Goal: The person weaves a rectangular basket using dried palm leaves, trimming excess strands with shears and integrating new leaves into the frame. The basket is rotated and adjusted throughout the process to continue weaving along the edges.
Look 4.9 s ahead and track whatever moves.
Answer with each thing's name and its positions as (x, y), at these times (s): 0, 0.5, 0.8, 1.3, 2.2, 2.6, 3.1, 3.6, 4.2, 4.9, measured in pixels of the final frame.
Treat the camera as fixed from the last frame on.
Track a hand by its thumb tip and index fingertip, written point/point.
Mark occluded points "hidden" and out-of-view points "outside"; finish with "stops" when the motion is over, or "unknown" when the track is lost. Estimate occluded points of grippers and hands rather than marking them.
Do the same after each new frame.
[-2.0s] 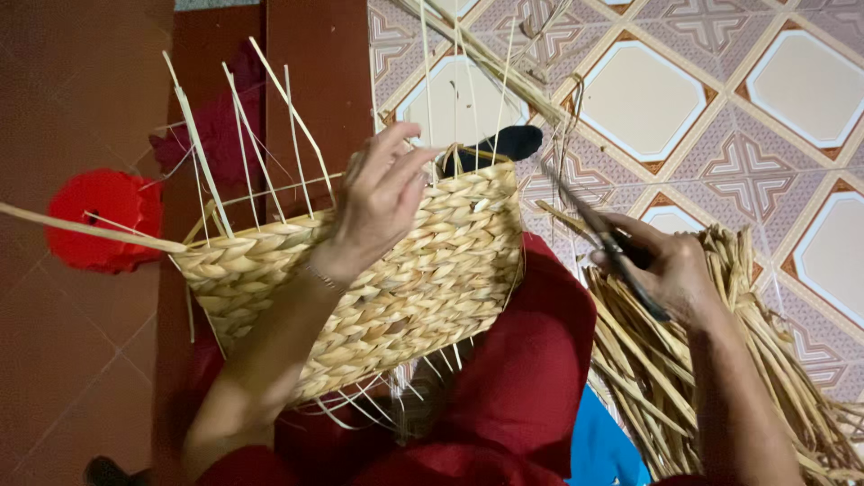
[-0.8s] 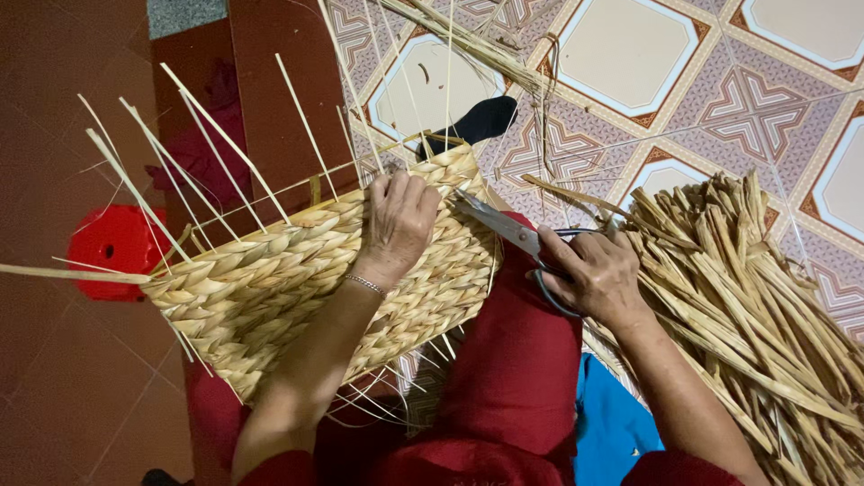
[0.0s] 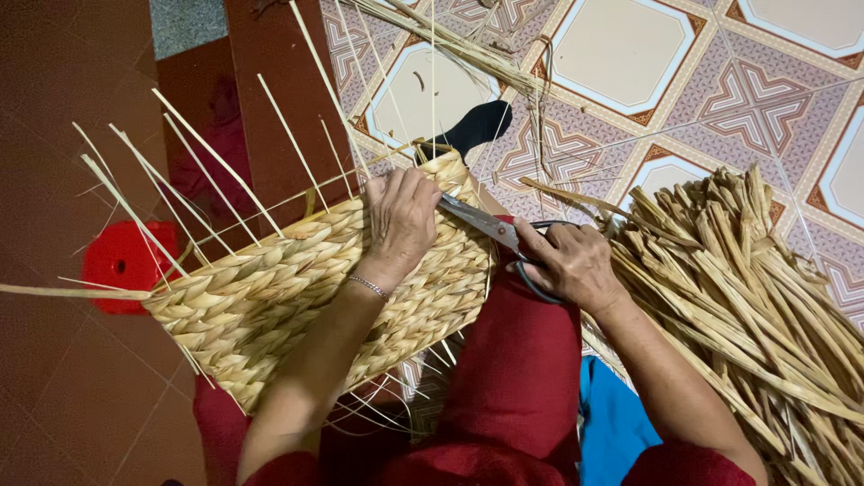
woven basket with yellow wire frame: (328, 279) (325, 280) (325, 280) (331, 268) (287, 207) (338, 171) (401, 199) (398, 209) (380, 247) (398, 245)
black-handled shears: (513, 239) (530, 241) (577, 201) (557, 199) hidden hidden hidden hidden (534, 204) (579, 220)
left hand: (440, 190)/(435, 191) (408, 194)/(407, 199) (238, 272)/(230, 270) (151, 316)/(159, 309) (82, 314)/(104, 303) (177, 295)/(149, 258) (214, 290)/(210, 266) (243, 302)/(215, 264) (255, 341)/(247, 311) (320, 371)/(332, 368)
right hand: (524, 261)/(520, 223) (534, 269)/(543, 227) (569, 221)/(589, 201) (564, 213)/(575, 221) (531, 104)/(472, 121) (573, 137)/(560, 149) (574, 217)/(588, 209) (569, 246)/(588, 215) (539, 238)/(537, 237) (585, 250)/(598, 235)

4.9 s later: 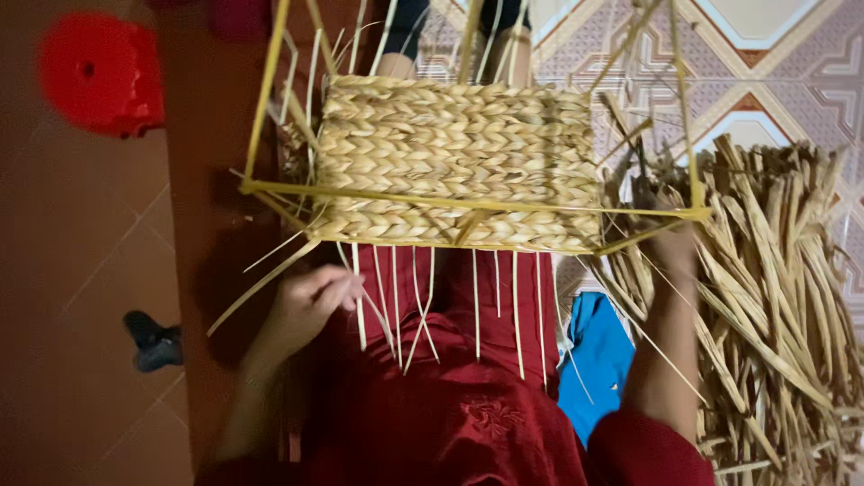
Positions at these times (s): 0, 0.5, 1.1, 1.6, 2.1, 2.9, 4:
black-handled shears: (644, 182) (720, 370) (535, 289) (527, 288) (554, 300) (529, 294) (548, 290)
left hand: (345, 281)/(358, 280) (428, 211)/(433, 208) (487, 203)/(481, 205) (494, 195)/(480, 203) (446, 221)/(446, 220) (482, 232)/(461, 232) (473, 220)/(479, 208)
right hand: (638, 216)/(657, 203) (693, 383)/(690, 356) (534, 328)/(553, 279) (530, 317)/(540, 273) (558, 332)/(571, 287) (533, 321)/(541, 278) (549, 326)/(565, 279)

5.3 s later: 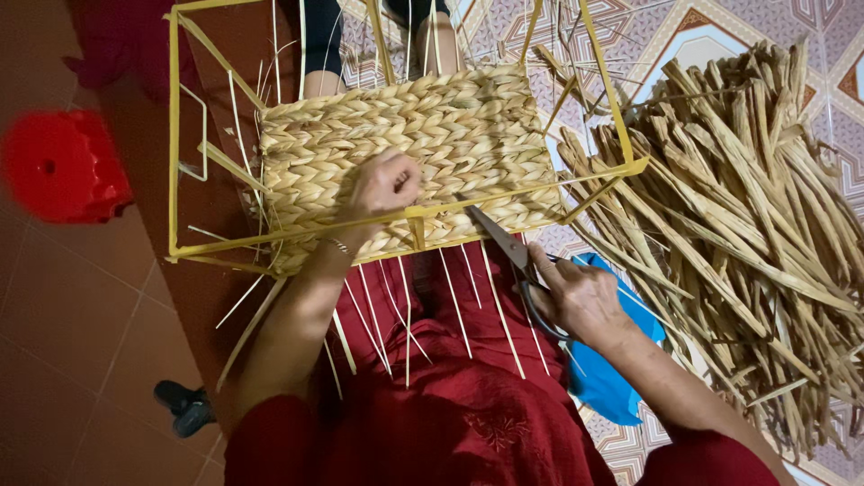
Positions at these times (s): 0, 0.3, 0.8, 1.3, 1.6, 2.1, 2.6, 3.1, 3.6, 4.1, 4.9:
black-handled shears: (521, 261) (509, 257) (505, 253) (521, 252) (515, 239) (495, 231) (535, 262) (516, 280) (501, 263) (506, 258) (499, 242)
left hand: (413, 177)/(411, 183) (414, 193)/(417, 188) (436, 205)/(428, 204) (398, 171)/(399, 170) (426, 156)/(431, 155) (461, 170)/(459, 174) (372, 130)/(381, 122) (331, 228)/(346, 224) (391, 232)/(394, 231) (429, 198)/(425, 208) (414, 182)/(414, 176)
right hand: (530, 288)/(533, 243) (523, 290)/(523, 241) (517, 283)/(515, 234) (527, 283)/(528, 239) (515, 275)/(533, 227) (504, 264)/(513, 216) (525, 282)/(535, 250) (516, 317)/(529, 269) (514, 298)/(510, 250) (522, 293)/(515, 246) (514, 276)/(511, 230)

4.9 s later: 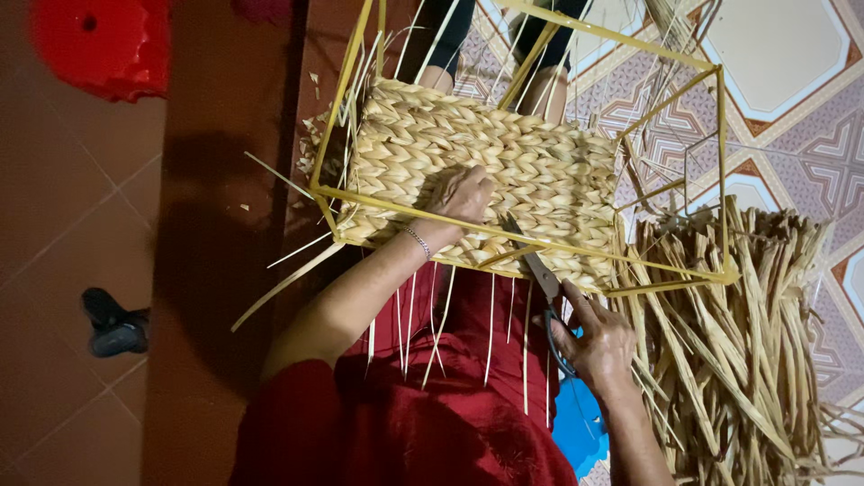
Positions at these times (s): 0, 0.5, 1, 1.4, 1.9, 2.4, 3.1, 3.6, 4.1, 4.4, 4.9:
black-handled shears: (548, 286) (536, 280) (524, 268) (526, 270) (523, 269) (572, 312) (606, 416) (593, 410) (586, 393) (598, 409) (579, 352)
left hand: (478, 199)/(481, 194) (469, 185)/(458, 195) (425, 245)/(424, 253) (387, 269)/(387, 271) (369, 271)/(367, 276) (321, 256)/(333, 258) (314, 186)/(329, 180) (370, 184)/(356, 180) (344, 179)/(344, 178) (353, 182)/(355, 154) (411, 184)/(403, 174)
right hand: (550, 322)/(566, 281) (537, 312)/(554, 271) (534, 301)/(544, 262) (535, 305)/(542, 263) (529, 301)/(539, 261) (555, 338)/(583, 303) (591, 422)/(621, 397) (573, 411)/(596, 380) (570, 396)/(588, 375) (585, 420)/(614, 390) (574, 381)/(594, 350)

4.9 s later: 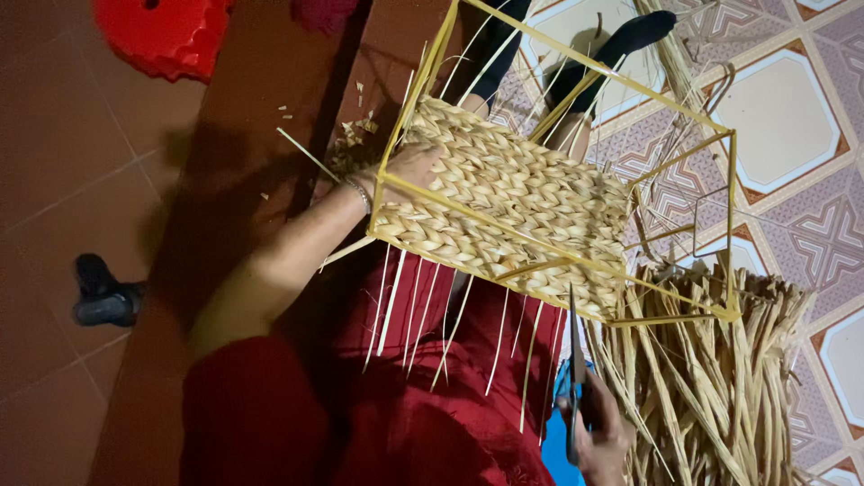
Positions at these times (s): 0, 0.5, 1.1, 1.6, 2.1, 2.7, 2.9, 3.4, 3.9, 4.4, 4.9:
woven basket with yellow wire frame: (506, 203) (502, 199) (514, 213) (511, 231) (512, 234) (510, 230) (511, 227) (511, 226) (501, 216) (515, 219) (501, 209)
black-handled shears: (576, 371) (575, 283) (520, 232) (506, 230) (500, 237) (497, 234) (500, 227) (489, 233) (530, 218) (523, 219) (658, 424)
left hand: (437, 188)/(429, 177) (436, 144)/(438, 139) (336, 176)/(362, 147) (418, 161)/(433, 162) (416, 179)/(403, 185) (421, 173)/(421, 173) (419, 170)/(420, 170) (413, 172)/(421, 167) (409, 148)/(416, 156) (426, 152)/(435, 142) (337, 203)/(336, 194)
right hand: (569, 399)/(591, 371) (571, 316)/(581, 279) (521, 265)/(526, 230) (508, 267)/(506, 231) (513, 265)/(517, 253) (505, 267)/(528, 266) (511, 263)/(503, 228) (517, 260)/(523, 261) (517, 240)/(519, 211) (514, 240)/(520, 211) (652, 440)/(639, 413)

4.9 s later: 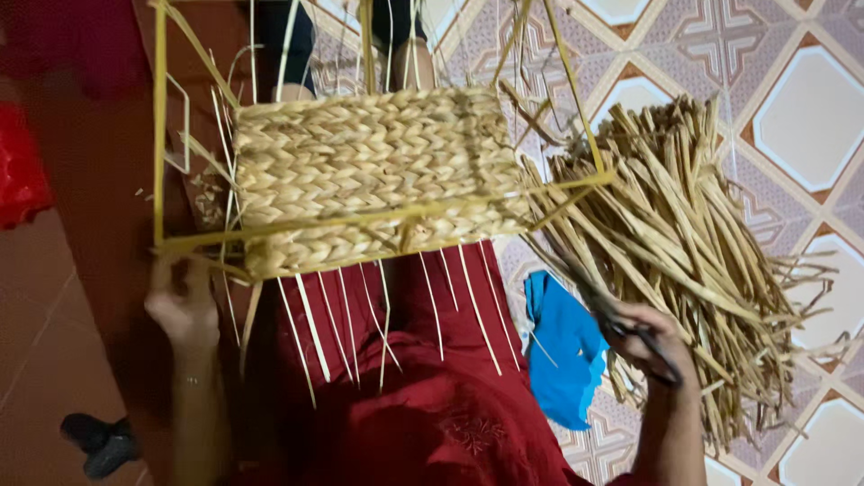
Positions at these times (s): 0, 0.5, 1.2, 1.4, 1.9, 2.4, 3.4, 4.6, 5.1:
woven basket with yellow wire frame: (381, 175) (377, 161) (383, 159) (389, 155) (412, 137) (398, 162) (389, 168) (367, 153) (354, 155)
black-handled shears: (607, 313) (537, 324) (519, 310) (519, 310) hidden hidden hidden hidden hidden
left hand: (200, 258)/(196, 249) (251, 247)/(252, 233) (253, 234)/(242, 218) (260, 233)/(257, 212) (263, 230)/(249, 204) (244, 222)/(240, 206) (210, 220)/(229, 222) (459, 222)/(407, 129) (463, 170)/(459, 145)
right hand: (616, 327)/(599, 305) (537, 347)/(549, 325) (513, 239)/(523, 214) (515, 228)/(526, 197) (554, 222)/(573, 200) (539, 205)/(546, 183) (574, 140)/(560, 165) (519, 165)/(561, 124) (498, 174)/(514, 134)

